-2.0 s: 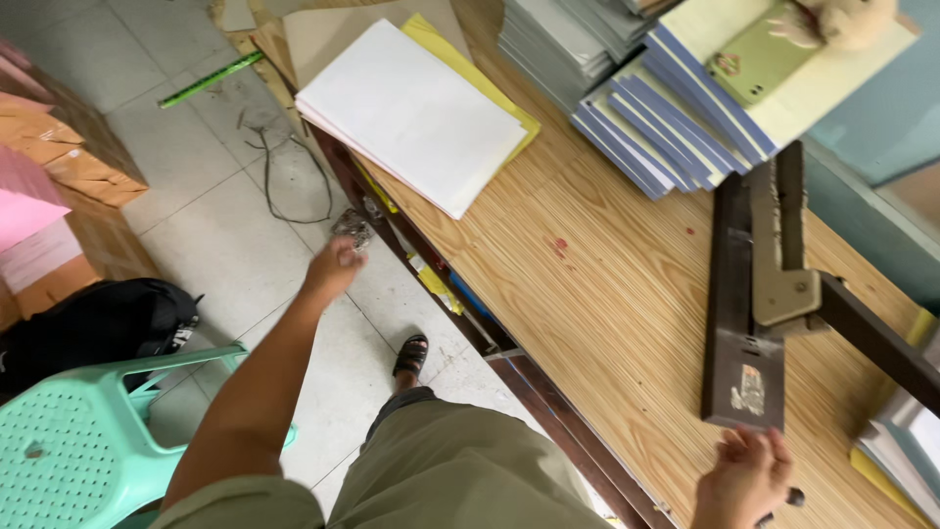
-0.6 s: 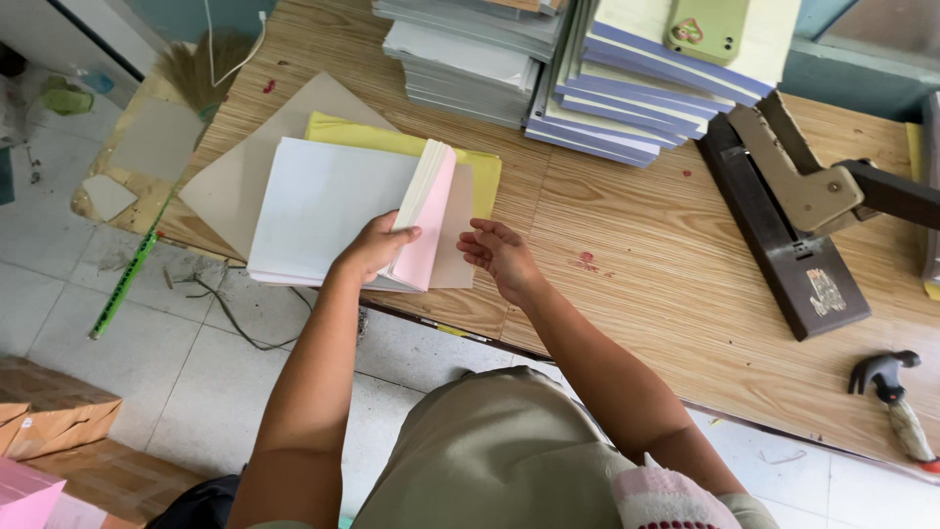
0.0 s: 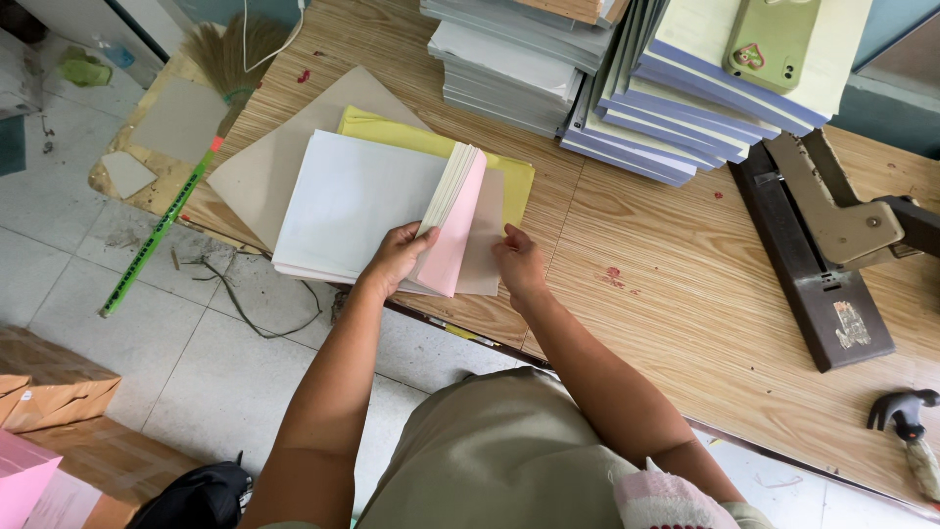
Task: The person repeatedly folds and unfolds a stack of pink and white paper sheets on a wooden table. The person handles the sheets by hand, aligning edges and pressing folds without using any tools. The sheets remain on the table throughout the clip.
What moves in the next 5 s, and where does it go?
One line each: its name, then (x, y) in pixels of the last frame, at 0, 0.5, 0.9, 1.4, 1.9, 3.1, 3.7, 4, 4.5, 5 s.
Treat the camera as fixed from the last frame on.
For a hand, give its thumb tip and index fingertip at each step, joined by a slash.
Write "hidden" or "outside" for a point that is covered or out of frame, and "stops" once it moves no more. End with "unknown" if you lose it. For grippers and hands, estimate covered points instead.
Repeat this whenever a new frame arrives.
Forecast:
stack of pink and white paper sheets: (379, 213) (381, 214) (363, 219) (366, 216) (422, 217) (705, 286) (685, 302) (692, 282) (727, 290) (727, 286)
grey-brown cardboard sheet: (483, 238) (475, 237) (437, 191) (481, 195) hidden (403, 223) stops
left hand: (440, 227)/(443, 227) (438, 222)/(444, 224) (449, 227)/(439, 212) (443, 224)/(438, 221) (374, 215)/(353, 187) (561, 269)/(570, 261) (564, 304)/(563, 272) (554, 296)/(549, 265) (568, 296)/(569, 288) (664, 326)/(681, 297)
right hand: (497, 248)/(507, 227) (492, 220)/(482, 216) (449, 245)/(435, 227) (460, 214)/(477, 205) (485, 227)/(494, 216) (802, 300)/(794, 298) (768, 336)/(762, 339) (806, 338)/(791, 336) (860, 334)/(848, 327) (752, 339)/(739, 333)

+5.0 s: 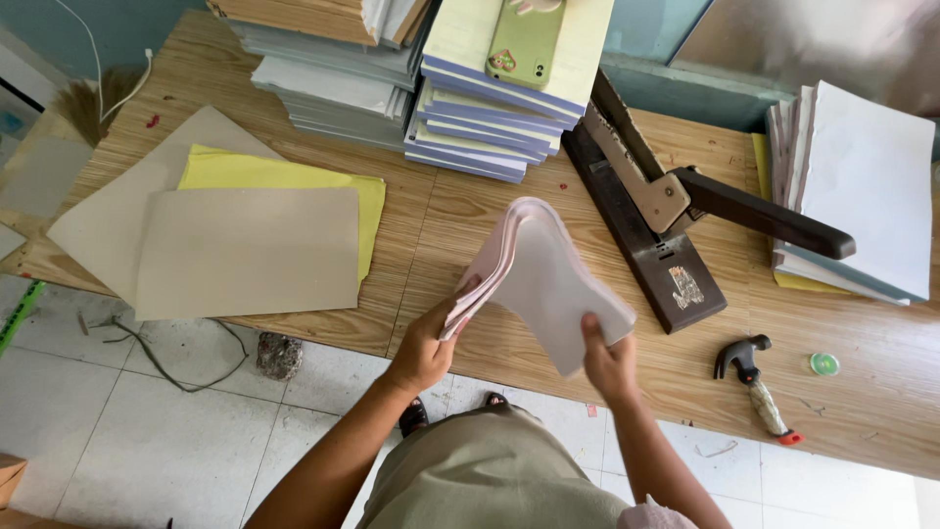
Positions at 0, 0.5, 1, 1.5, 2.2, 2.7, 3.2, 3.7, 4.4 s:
stack of pink and white paper sheets: (532, 267) (533, 267) (529, 251) (531, 267) (533, 284) (533, 272) (506, 295) (513, 318) (479, 323)
left hand: (470, 313)/(482, 284) (435, 280)/(435, 277) (467, 297)/(478, 263) (435, 287)/(432, 278) (430, 279)/(415, 245) (436, 285)/(423, 270) (423, 294)/(402, 272) (434, 315)/(437, 296) (427, 329)/(403, 293)
right hand: (585, 314)/(580, 312) (614, 294)/(611, 297) (581, 303)/(580, 300) (601, 305)/(601, 308) (608, 305)/(615, 294) (599, 300)/(602, 302) (576, 306)/(595, 285) (571, 325)/(581, 313) (562, 360)/(562, 340)

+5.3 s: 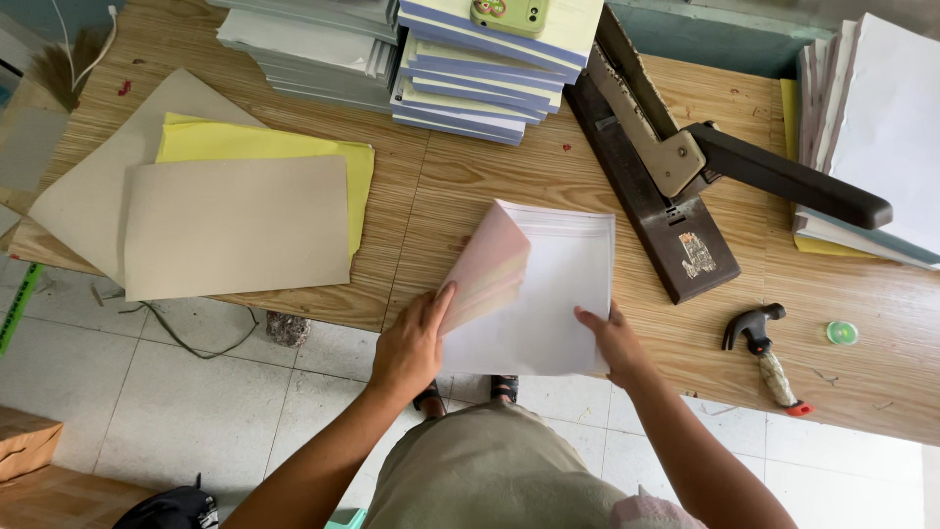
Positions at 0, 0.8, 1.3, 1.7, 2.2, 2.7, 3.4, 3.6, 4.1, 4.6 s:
stack of pink and white paper sheets: (526, 294) (481, 300) (518, 296) (536, 232) (533, 256) (518, 229) (523, 230) (534, 235) (535, 259) (569, 267)
left hand: (440, 332)/(450, 286) (434, 315)/(413, 274) (439, 297)/(436, 276) (425, 275)/(391, 239) (439, 267)/(420, 237) (458, 270)/(464, 242) (435, 273)/(436, 234) (429, 271)/(438, 232) (420, 262)/(412, 225) (567, 245)/(564, 235)
right hand: (568, 306)/(592, 289) (571, 368)/(537, 337) (603, 299)/(608, 287) (629, 286)/(633, 276) (621, 275)/(629, 262) (567, 296)/(570, 281) (595, 289)/(591, 283) (613, 281)/(608, 284) (628, 283)/(636, 275) (635, 278)/(641, 271)

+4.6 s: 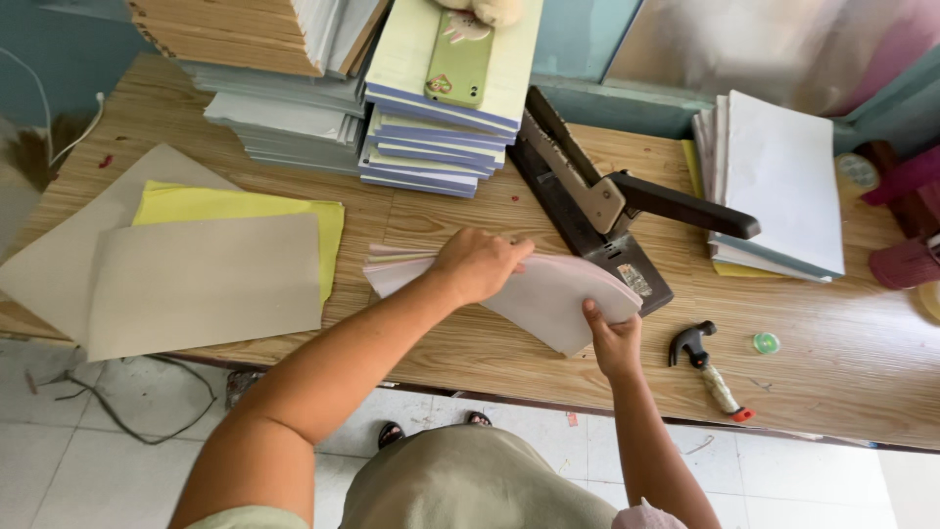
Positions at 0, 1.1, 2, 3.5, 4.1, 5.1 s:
stack of pink and white paper sheets: (526, 289) (537, 248) (534, 243) (525, 271) (532, 276) (491, 351)
left hand: (521, 267)/(518, 260) (451, 250)/(461, 248) (462, 232)/(438, 175) (481, 281)/(467, 256) (482, 300)/(471, 287) (452, 354)/(448, 328)
right hand: (584, 297)/(588, 291) (593, 284)/(579, 280) (579, 259)/(586, 248) (546, 300)/(560, 285) (543, 305)/(546, 297) (519, 356)/(531, 331)

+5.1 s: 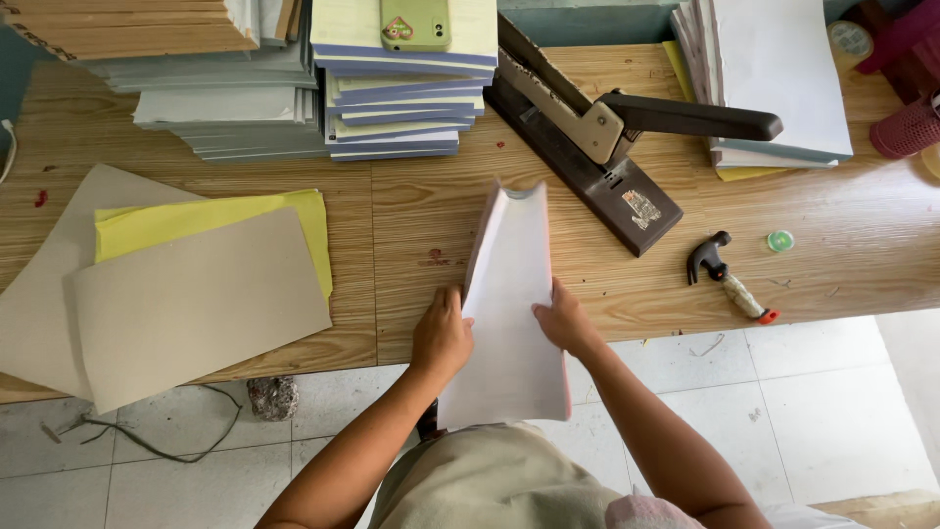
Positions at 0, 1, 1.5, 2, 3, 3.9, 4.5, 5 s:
stack of pink and white paper sheets: (507, 309) (496, 343) (499, 354) (505, 364) (510, 262) (523, 242) (486, 287) (511, 282)
left hand: (470, 321)/(459, 295) (468, 358)/(457, 304) (474, 395)/(452, 340) (481, 389)/(452, 337) (422, 269)/(409, 253) (471, 250)/(458, 240) (478, 274)/(464, 263) (477, 277)/(464, 261)
right hand: (535, 307)/(542, 279) (527, 351)/(534, 306) (520, 373)/(544, 317) (515, 382)/(548, 325) (570, 269)/(564, 264) (577, 233)/(579, 210) (452, 269)/(421, 197) (515, 250)/(501, 231)

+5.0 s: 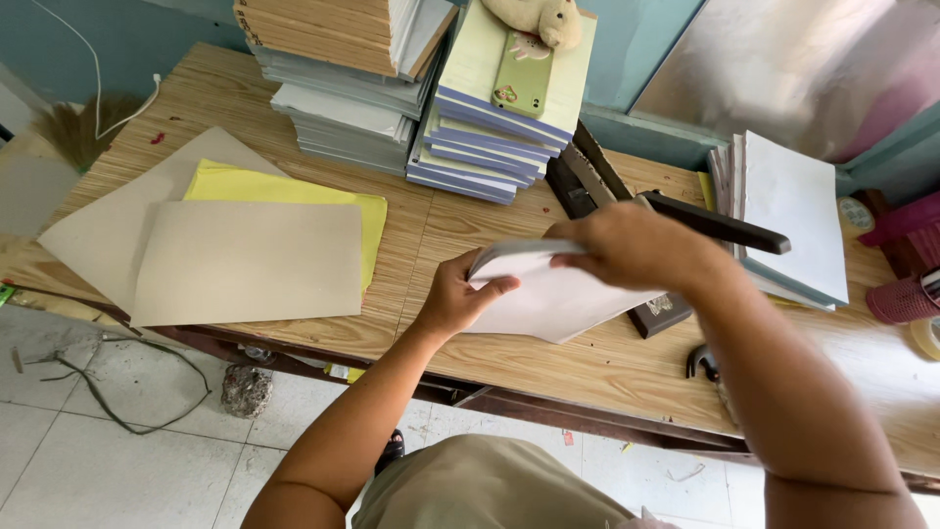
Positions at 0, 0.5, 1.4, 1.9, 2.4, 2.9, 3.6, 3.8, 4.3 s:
stack of pink and white paper sheets: (546, 294) (553, 268) (527, 302) (515, 278) (518, 279) (525, 273) (518, 265) (517, 296) (523, 284)
left hand: (518, 284)/(511, 269) (445, 263)/(437, 251) (451, 281)/(436, 265) (430, 261)/(428, 249) (424, 256)/(415, 234) (420, 277)/(423, 255) (428, 286)/(436, 280) (409, 282)/(414, 273) (434, 288)/(435, 273)
right hand: (560, 264)/(549, 251) (654, 263)/(658, 265) (615, 306)/(624, 300) (602, 300)/(605, 296) (607, 296)/(610, 286) (605, 298)/(600, 302) (606, 313)/(598, 317) (610, 324)/(606, 328) (602, 320)/(602, 313)

